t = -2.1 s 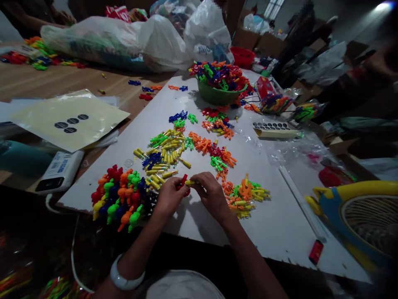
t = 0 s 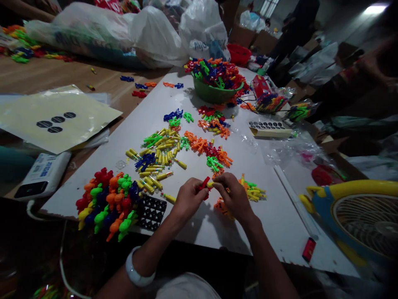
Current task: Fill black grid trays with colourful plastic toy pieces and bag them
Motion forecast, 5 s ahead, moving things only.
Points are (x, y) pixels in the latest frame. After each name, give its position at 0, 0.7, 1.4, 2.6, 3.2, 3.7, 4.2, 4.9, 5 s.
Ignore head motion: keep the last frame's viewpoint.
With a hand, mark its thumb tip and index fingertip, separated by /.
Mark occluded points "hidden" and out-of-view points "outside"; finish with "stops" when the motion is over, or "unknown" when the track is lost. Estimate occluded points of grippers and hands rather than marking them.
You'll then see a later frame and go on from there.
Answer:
red toy figure: (203, 184) (211, 191) (204, 202) stops
yellow plastic pen piece: (211, 185) (220, 183) hidden hidden hidden hidden hidden hidden hidden
green toy figure: (215, 164) (215, 164) (174, 174) (180, 180) (203, 190) stops
yellow plastic pen piece: hidden hidden (180, 165) (188, 180) hidden hidden hidden hidden hidden
orange toy figure: hidden hidden hidden hidden hidden hidden (188, 135) (184, 179) (185, 181)
left hand: (208, 189)/(209, 189) (212, 195)/(214, 196) (182, 176)/(178, 175) (183, 184)/(184, 184) (178, 182)/(181, 173) (172, 180)/(171, 174) (177, 177)/(179, 172) (191, 180)/(185, 180) (193, 182)/(188, 181)
right hand: (215, 183)/(214, 185) (224, 170)/(223, 172) (185, 164)/(179, 164) (189, 182)/(188, 181) (191, 162)/(184, 159) (194, 156)/(192, 154) (189, 140)/(190, 142) (207, 174)/(205, 173) (207, 179)/(206, 178)

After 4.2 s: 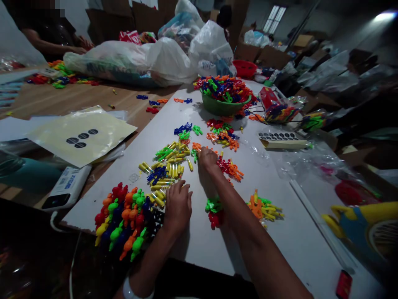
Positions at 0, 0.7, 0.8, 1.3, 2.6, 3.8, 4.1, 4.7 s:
green toy figure: (213, 205) (213, 205) (213, 205) (213, 205) (213, 205) (218, 210) (213, 192) (179, 204)
orange toy figure: (198, 149) (196, 196) (196, 198) (197, 199) (205, 205) hidden hidden hidden
yellow plastic pen piece: hidden (223, 192) (217, 196) (210, 200) (212, 214) hidden hidden hidden
left hand: (188, 192)/(190, 187) (203, 198)/(196, 197) (205, 200)/(200, 198) (206, 201)/(202, 198) (188, 221)/(187, 201) (162, 216)/(162, 192) (172, 215)/(173, 202) (172, 215)/(171, 204)
right hand: (199, 154)/(200, 155) (219, 191)/(216, 190) (219, 197)/(218, 195) (215, 204)/(216, 204) (212, 218)/(210, 216) (223, 204)/(215, 203) (210, 207)/(216, 208) (181, 225)/(184, 216)

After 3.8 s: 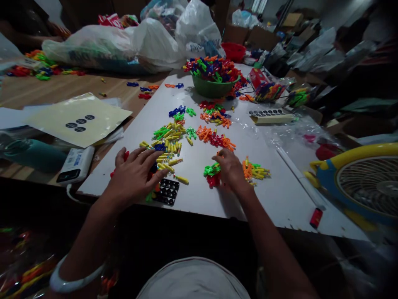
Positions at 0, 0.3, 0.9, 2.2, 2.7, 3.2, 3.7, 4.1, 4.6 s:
red toy figure: (213, 180) (213, 180) (213, 180) (202, 176) (180, 185) (176, 190) (171, 195) stops
green toy figure: (212, 169) (207, 154) (178, 162) hidden hidden hidden hidden hidden hidden
orange toy figure: hidden hidden (228, 183) (228, 183) (228, 183) (228, 183) (217, 175) (183, 174) hidden
orange toy figure: hidden hidden (244, 169) (244, 169) (244, 169) (244, 169) (244, 169) (244, 169) (227, 168)
left hand: (165, 170)/(162, 156) (172, 168)/(172, 163) (173, 168)/(171, 165) (176, 167)/(175, 160) (178, 171)/(177, 164) (184, 178)/(177, 162) (182, 173)/(176, 162) (180, 173)/(176, 163) (180, 172)/(176, 165)
right hand: (217, 166)/(209, 166) (205, 169)/(210, 169) (181, 179)/(183, 175) (217, 172)/(214, 175) (171, 197)/(174, 194) (172, 195)/(167, 191) (228, 179)/(227, 180) (175, 188)/(175, 187) (225, 162)/(220, 162)

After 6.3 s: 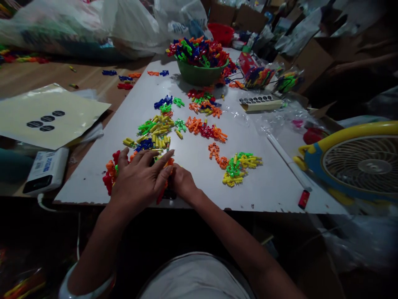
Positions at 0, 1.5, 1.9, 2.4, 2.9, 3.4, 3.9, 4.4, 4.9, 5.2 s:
green toy figure: (234, 168) (182, 179) (178, 185) hidden hidden hidden hidden hidden hidden hidden
yellow toy figure: (233, 179) (233, 179) (233, 179) (232, 178) (197, 174) hidden hidden hidden hidden hidden
orange toy figure: (222, 162) (222, 162) (222, 162) (222, 162) (222, 162) (222, 162) (213, 158) (176, 172) hidden hidden
yellow toy figure: (250, 163) (250, 163) (250, 163) (250, 163) (250, 163) (250, 163) (250, 163) (250, 163) (243, 168) (211, 161)
left hand: (169, 167)/(170, 152) (172, 167)/(172, 154) (176, 172)/(172, 155) (179, 172)/(171, 151) (179, 169)/(173, 152) (179, 168)/(172, 152) (176, 174)/(177, 156) (178, 174)/(180, 154) (177, 168)/(179, 155) (179, 170)/(181, 157)
right hand: (164, 173)/(163, 172) (171, 192)/(172, 191) (170, 198)/(165, 192) (245, 177)/(238, 174) (187, 180)/(188, 176) (172, 181)/(169, 180) (211, 171)/(214, 169) (172, 181)/(170, 179) (257, 171)/(255, 170) (204, 176)/(206, 172)

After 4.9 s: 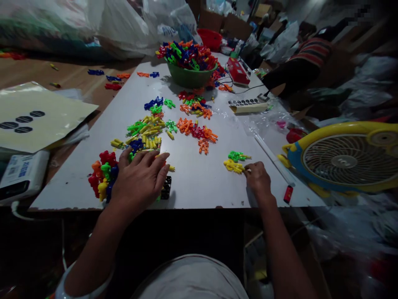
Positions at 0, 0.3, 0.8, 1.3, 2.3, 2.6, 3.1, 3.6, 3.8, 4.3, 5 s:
yellow toy figure: (234, 166) (203, 159) (180, 179) (179, 193) (170, 181) hidden hidden hidden hidden hidden hidden
green toy figure: (237, 156) (237, 156) (237, 156) (237, 156) (237, 156) (236, 154) (217, 156) (169, 165) (169, 174) hidden hidden
green toy figure: (171, 126) (171, 126) (171, 126) (171, 126) (171, 126) (171, 126) (171, 126) (171, 126) (171, 126) (170, 124) (195, 159)
yellow plastic pen piece: hidden hidden hidden hidden hidden hidden hidden hidden (171, 131) (185, 148) (207, 173)
left hand: (168, 167)/(171, 155) (171, 169)/(172, 156) (170, 168)/(172, 157) (177, 174)/(171, 157) (183, 177)/(169, 153) (172, 172)/(168, 152) (169, 169)/(161, 148) (170, 169)/(166, 150) (168, 172)/(165, 156) (160, 173)/(163, 156) (195, 165)/(186, 158)
right hand: (247, 169)/(245, 168) (196, 175)/(199, 171) (170, 193)/(171, 188) (170, 196)/(169, 191) (164, 196)/(158, 196) (239, 161)/(232, 154) (204, 169)/(204, 168) (165, 181)/(163, 179) (167, 184)/(165, 186) (169, 138)/(167, 130) (206, 180)/(199, 176)

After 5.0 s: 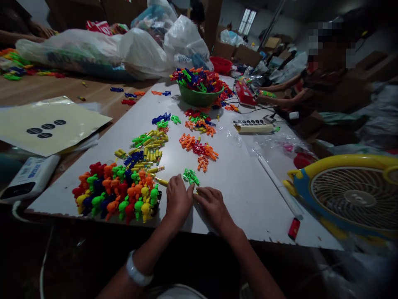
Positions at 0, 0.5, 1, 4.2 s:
green toy figure: (191, 177) (199, 177) (195, 193) hidden
yellow plastic pen piece: (196, 195) (223, 199) (215, 199) hidden
pale yellow sticker sheet: (46, 126) (46, 126) (46, 126) (52, 119)
left hand: (190, 183)/(182, 175) (202, 186)/(199, 177) (200, 188)/(198, 192) (49, 114)/(59, 119)
right hand: (199, 201)/(193, 195) (215, 200)/(214, 197) (211, 200)/(213, 196) (96, 112)/(95, 113)

